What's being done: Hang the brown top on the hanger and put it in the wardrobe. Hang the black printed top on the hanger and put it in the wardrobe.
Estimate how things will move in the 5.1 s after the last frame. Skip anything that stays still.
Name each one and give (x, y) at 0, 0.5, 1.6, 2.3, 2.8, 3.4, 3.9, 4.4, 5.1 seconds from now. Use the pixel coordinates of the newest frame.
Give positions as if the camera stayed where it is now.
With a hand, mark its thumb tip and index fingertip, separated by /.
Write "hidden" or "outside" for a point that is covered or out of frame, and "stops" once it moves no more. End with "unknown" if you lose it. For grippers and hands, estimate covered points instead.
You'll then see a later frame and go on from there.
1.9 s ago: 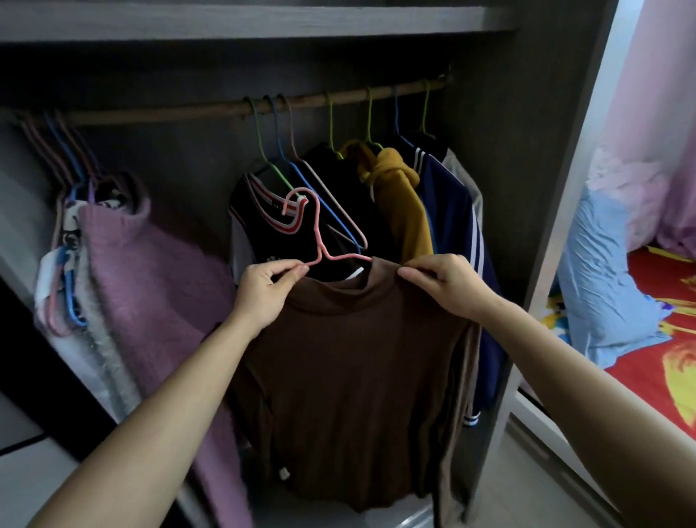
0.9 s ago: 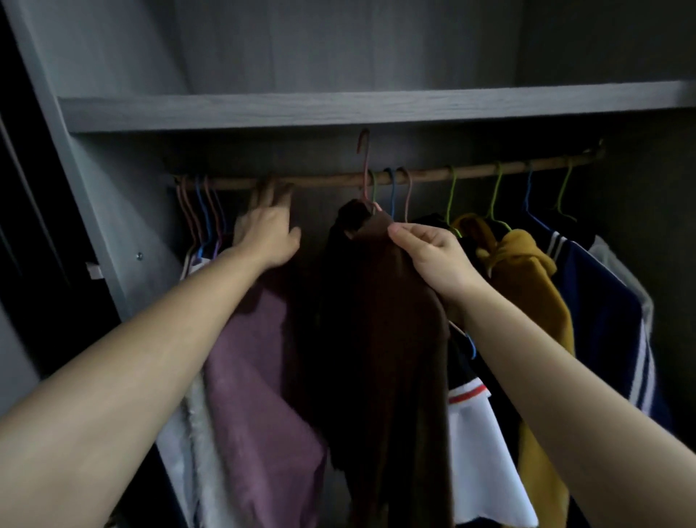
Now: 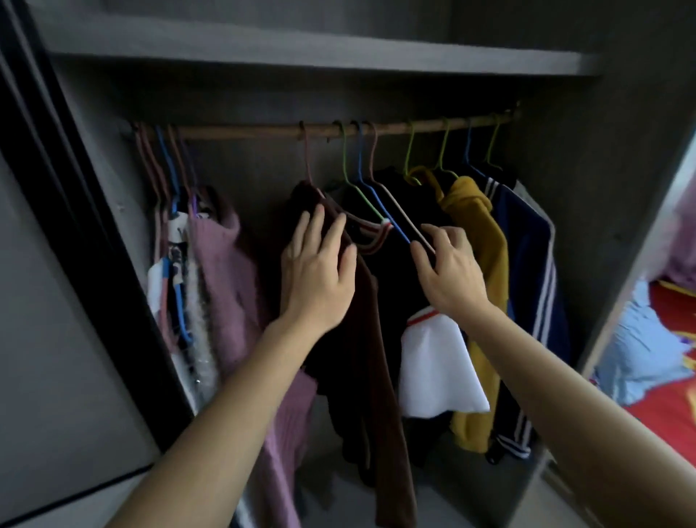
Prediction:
left hand: (350, 246)/(341, 216) (484, 470)/(465, 428) outside outside outside outside outside outside outside
right hand: (414, 243)/(423, 225) (582, 490)/(611, 448) outside outside outside outside outside outside outside

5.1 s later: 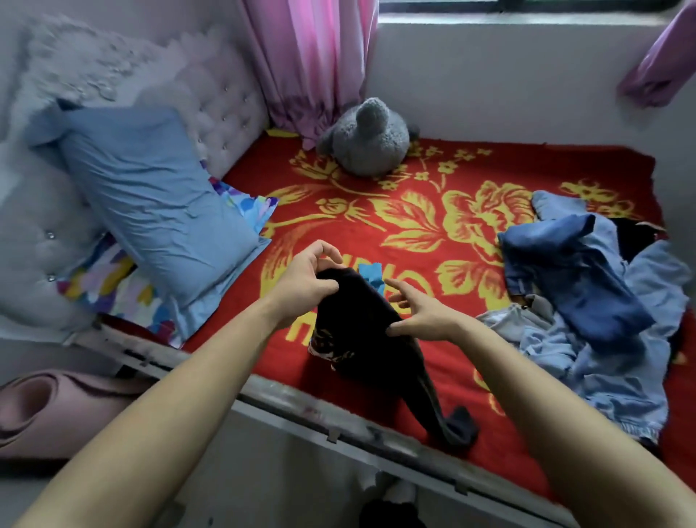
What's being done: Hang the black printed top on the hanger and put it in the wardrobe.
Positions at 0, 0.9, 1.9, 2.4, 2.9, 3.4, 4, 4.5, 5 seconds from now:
black and teal printed top: (370, 337) (181, 494) outside outside hidden hidden hidden hidden hidden
left hand: (330, 290)/(340, 268) (67, 517)/(92, 474) unknown
right hand: (389, 332)/(384, 280) (81, 407)/outside unknown

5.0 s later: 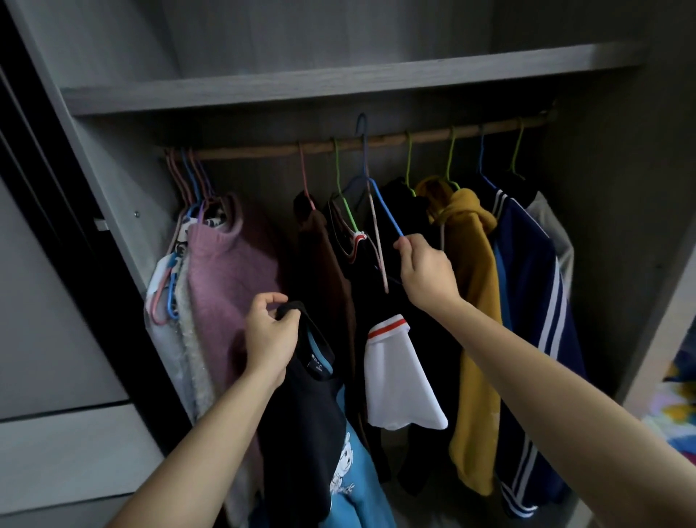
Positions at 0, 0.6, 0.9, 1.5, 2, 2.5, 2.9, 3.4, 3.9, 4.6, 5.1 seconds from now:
black and teal printed top: (315, 430) (310, 478) (306, 503) outside outside outside outside outside outside outside outside
blue hanger: (375, 196) (387, 282) (414, 306) (505, 521) outside outside outside (526, 486) (461, 423) (471, 382) (447, 385)
left hand: (293, 311)/(286, 296) (311, 345)/(309, 334) (308, 365)/(306, 354) (358, 429)/(350, 428) (404, 464)/(397, 463) outside/(545, 506) (498, 493)/(501, 510) (522, 449)/(519, 442) (474, 419)/(467, 433) (500, 372)/(489, 409) (472, 374)/(459, 404)
right hand: (403, 237)/(398, 246) (422, 358)/(425, 378) (437, 413)/(441, 430) outside/(512, 527) outside outside (631, 520)/outside (607, 512)/outside outside/(598, 527) (574, 525)/(563, 515) outside/(558, 521)

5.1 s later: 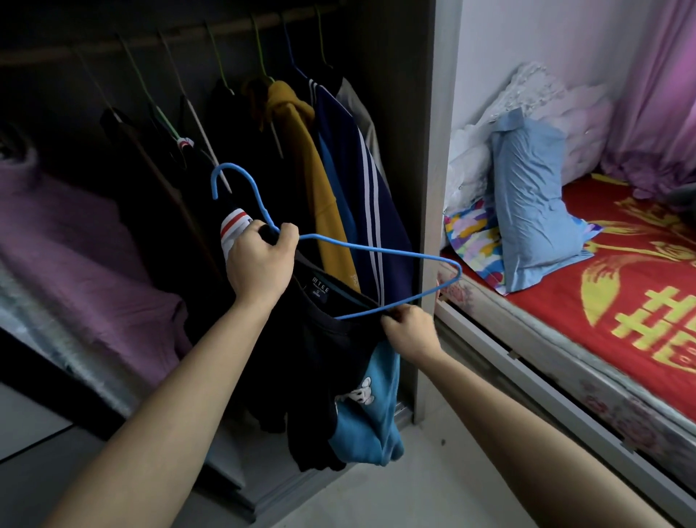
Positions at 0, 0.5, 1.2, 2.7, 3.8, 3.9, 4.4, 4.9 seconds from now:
black and teal printed top: (321, 365) (306, 356) (371, 350) (353, 336) (192, 305) (183, 297) (105, 253) (152, 274)
blue hanger: (285, 248) (280, 283) (326, 255) (343, 201) (100, 139) (61, 134) (15, 86) (78, 132)
left hand: (285, 223)/(279, 247) (283, 257)/(267, 273) (335, 238)/(323, 238) (251, 230)/(254, 228) (96, 206)/(95, 200) (61, 205)/(53, 195) (40, 220)/outside (42, 229)/(4, 188)
right hand: (387, 319)/(383, 317) (425, 293)/(425, 296) (386, 257)/(375, 250) (386, 207)/(384, 197) (134, 144)/(110, 150) (124, 147)/(98, 149) (45, 109)/(29, 110) (87, 162)/(92, 145)

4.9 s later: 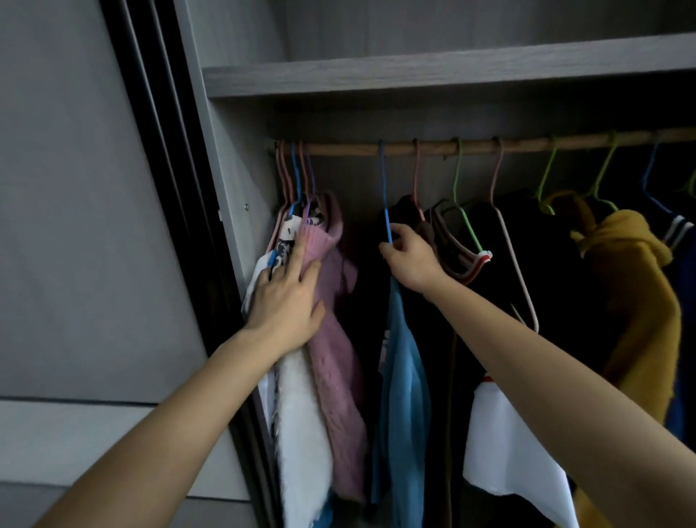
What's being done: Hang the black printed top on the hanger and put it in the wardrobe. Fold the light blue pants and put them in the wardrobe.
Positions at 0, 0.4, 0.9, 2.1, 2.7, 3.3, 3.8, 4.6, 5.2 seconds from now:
black and teal printed top: (397, 392) (385, 419) (385, 419) hidden hidden hidden hidden hidden hidden
left hand: (325, 302)/(317, 256) (332, 362)/(315, 310) outside unknown
right hand: (381, 248)/(387, 231) (398, 362)/(414, 318) outside unknown

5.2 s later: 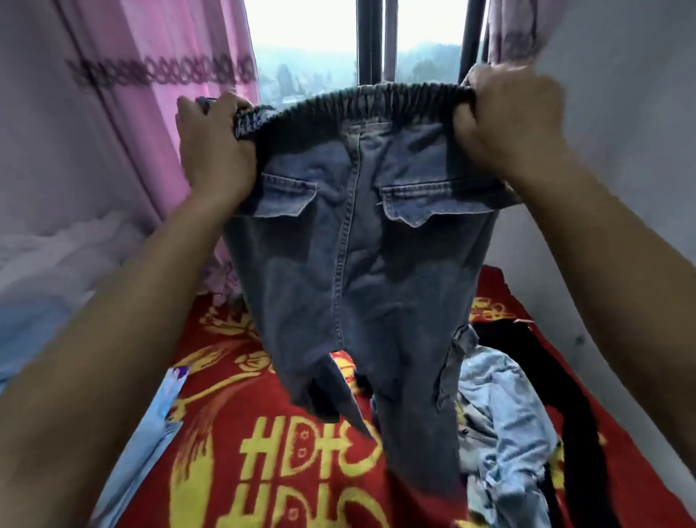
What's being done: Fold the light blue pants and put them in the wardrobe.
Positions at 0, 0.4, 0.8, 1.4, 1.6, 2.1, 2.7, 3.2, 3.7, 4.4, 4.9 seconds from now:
light blue cargo pants: (364, 256) (336, 432) (342, 501) (309, 412) (291, 317) (267, 243) (288, 469) outside outside outside outside
left hand: (231, 144)/(240, 106) (252, 365)/(258, 360) outside (232, 360)/(245, 355) (196, 231)/(206, 224) (139, 183)/(147, 173) outside outside outside outside outside
right hand: (465, 101)/(482, 101) (409, 361)/(405, 357) (440, 497)/(438, 501) (369, 319)/(371, 326) (351, 198)/(350, 206) (343, 139)/(339, 131) outside outside outside outside outside

